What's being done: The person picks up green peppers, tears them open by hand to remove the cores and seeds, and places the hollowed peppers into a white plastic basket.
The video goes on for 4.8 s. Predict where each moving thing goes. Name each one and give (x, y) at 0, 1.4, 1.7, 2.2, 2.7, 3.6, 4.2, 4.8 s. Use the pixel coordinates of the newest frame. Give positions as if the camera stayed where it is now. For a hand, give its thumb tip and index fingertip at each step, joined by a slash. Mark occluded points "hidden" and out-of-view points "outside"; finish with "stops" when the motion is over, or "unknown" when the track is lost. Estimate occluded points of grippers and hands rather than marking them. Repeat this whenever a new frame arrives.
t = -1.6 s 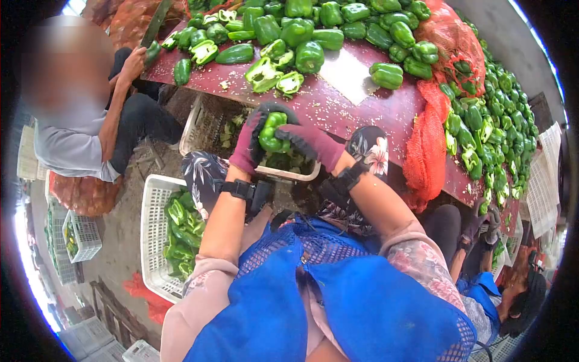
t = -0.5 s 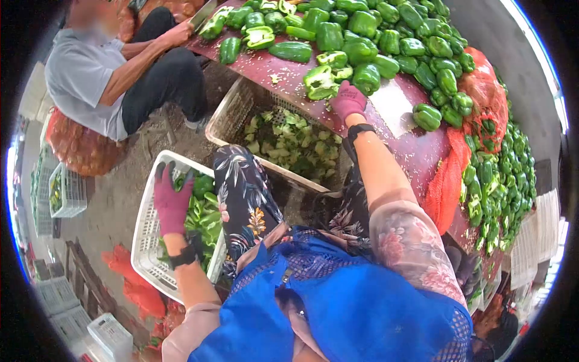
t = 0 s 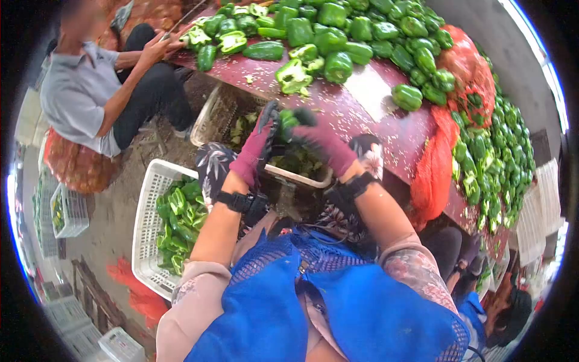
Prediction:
green pepper half: (288, 123) (174, 181) hidden hidden hidden hidden hidden hidden
green pepper half: (293, 76) (289, 75) (289, 75) (278, 107) (254, 129) (182, 184) hidden hidden
green pepper half: (304, 52) (304, 52) (304, 52) (304, 52) (304, 52) (295, 55) (282, 75) (287, 131)
left hand: (274, 122)/(273, 106) (176, 190)/(164, 176) (189, 165)/(177, 147) (283, 117)/(269, 96) (258, 136)/(252, 120) (187, 186)/(172, 172) (243, 92)/(260, 92) (306, 146)/(290, 108)
right hand: (290, 131)/(287, 116) (288, 88)/(304, 67) (290, 77)/(303, 62) (288, 111)/(294, 99) (297, 115)/(295, 110) (301, 59)/(299, 44) (299, 93)/(293, 81) (285, 139)/(274, 133)

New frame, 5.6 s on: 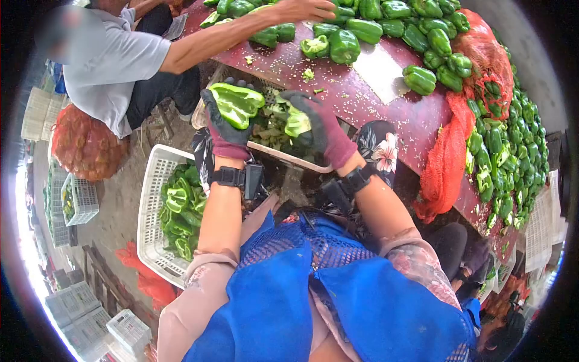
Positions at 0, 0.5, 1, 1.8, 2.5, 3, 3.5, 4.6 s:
green pepper half: (235, 104) (174, 129) hidden hidden hidden hidden hidden hidden
green pepper half: (315, 46) (315, 46) (304, 49) (269, 122) (258, 117) (169, 172) hidden hidden
green pepper half: (264, 36) (264, 36) (264, 36) (264, 36) (264, 36) (310, 64) (316, 60) (256, 106)
left hand: (209, 92)/(231, 81) (190, 137)/(162, 114) (186, 156)/(165, 139) (256, 110)/(275, 103) (255, 127)/(252, 111) (174, 182)/(156, 164) (265, 138)/(238, 107) (235, 119)/(235, 102)
right hand: (289, 106)/(281, 103) (314, 68)/(320, 50) (301, 62)/(303, 43) (283, 122)/(279, 92) (291, 103)/(288, 97) (311, 75)/(316, 48) (304, 74)/(303, 58) (265, 136)/(258, 120)

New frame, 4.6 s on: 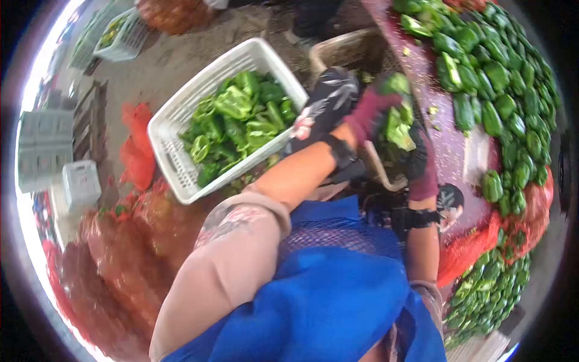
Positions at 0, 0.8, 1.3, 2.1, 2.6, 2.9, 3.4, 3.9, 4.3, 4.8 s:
green pepper half: (395, 95) (249, 83) hidden hidden hidden hidden hidden hidden hidden hidden
green pepper half: (449, 72) (449, 72) (445, 78) (416, 116) (411, 108) (403, 101) (234, 84) hidden hidden hidden
green pepper half: (463, 111) (463, 111) (463, 111) (463, 111) (463, 111) (463, 111) (463, 111) (461, 105) (452, 100) (461, 119)
left hand: (399, 99)/(401, 83) (273, 86)/(264, 65) (419, 83)/(412, 59) (428, 143)/(438, 103) (405, 112)/(413, 93) (394, 101)/(400, 87) (236, 96)/(225, 65) (418, 96)/(419, 61) (429, 129)/(436, 104) (442, 99)/(444, 98)
right hand: (404, 134)/(406, 115) (456, 95)/(472, 87) (440, 94)/(456, 81) (417, 118)/(425, 116) (445, 131)/(436, 121) (434, 127)/(430, 120) (457, 118)/(476, 112) (459, 122)/(471, 121) (449, 112)/(459, 93) (485, 139)/(475, 123)

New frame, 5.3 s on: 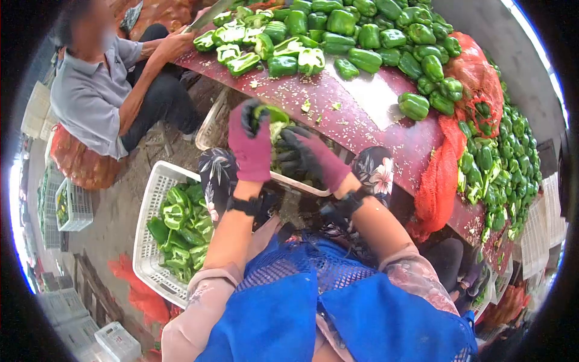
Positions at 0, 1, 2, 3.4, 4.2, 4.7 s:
green pepper half: (270, 116) (243, 123) hidden hidden hidden hidden
green pepper half: (311, 61) (311, 61) (307, 76) (281, 142) (285, 131) (260, 131)
left hand: (263, 116)/(256, 105) (226, 117)/(230, 112) (202, 135)/(188, 114) (298, 162)/(282, 119) (286, 140)/(279, 123) (245, 129)/(256, 121)
right hand: (291, 130)/(280, 135) (300, 128)/(296, 118) (302, 87)/(315, 70) (294, 145)/(285, 136) (288, 143)/(294, 141) (304, 130)/(301, 124)

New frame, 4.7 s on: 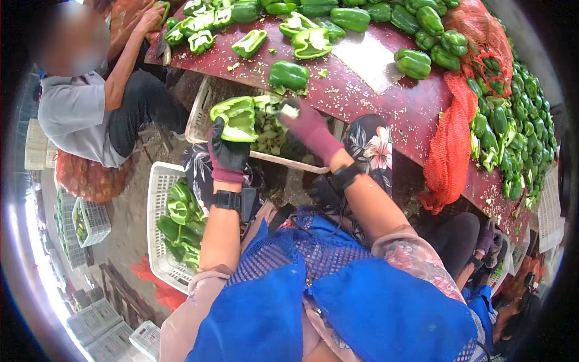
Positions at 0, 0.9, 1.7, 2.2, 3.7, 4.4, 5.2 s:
green pepper half: (234, 119) (215, 188) (188, 190) hidden hidden hidden hidden
green pepper half: (289, 75) (289, 75) (289, 75) (289, 75) (267, 109) (263, 118) (170, 149)
left hand: (218, 121)/(231, 108) (243, 190)/(228, 150) (186, 188)/(177, 185) (201, 272)/(184, 266) (257, 123)/(248, 106) (262, 129)/(253, 112) (172, 169)/(161, 152)
right hand: (283, 108)/(282, 101) (286, 119)/(285, 109) (291, 135)/(291, 132) (293, 133)/(296, 125) (270, 132)/(275, 96) (268, 129)/(276, 100) (285, 86)/(292, 61)

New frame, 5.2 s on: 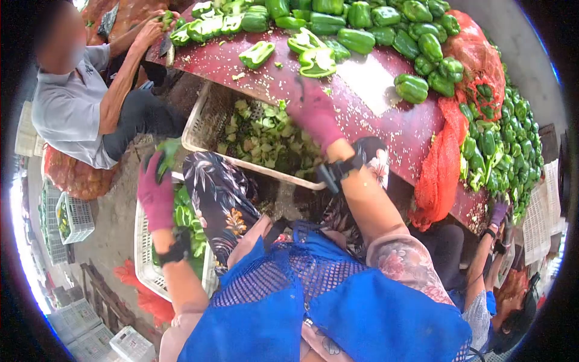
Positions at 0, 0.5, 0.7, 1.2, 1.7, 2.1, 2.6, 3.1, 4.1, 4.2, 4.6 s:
green pepper half: (318, 62) (309, 64) (270, 102) (265, 148) (206, 140) (174, 187) hidden hidden hidden hidden hidden
green pepper half: (307, 43) (307, 43) (307, 43) (307, 43) (307, 43) (300, 44) (308, 81) (265, 145) (255, 141) (233, 138) (160, 212)
left hand: (172, 175)/(161, 156) (177, 172)/(163, 156) (232, 131)/(218, 108) (262, 148)/(259, 127) (210, 157)/(198, 132) (178, 195)/(163, 183) (215, 133)/(198, 110) (258, 134)/(267, 123) (244, 137)/(246, 122) (232, 136)/(225, 108) (164, 208)/(154, 202)
right hand: (292, 102)/(302, 78) (312, 69)/(326, 58) (278, 109)/(290, 87) (272, 135)/(274, 122) (276, 130)/(281, 111) (309, 40)/(299, 27) (303, 70)/(311, 60) (270, 149)/(275, 116) (278, 135)/(276, 132) (287, 149)/(287, 133) (328, 58)/(335, 39)

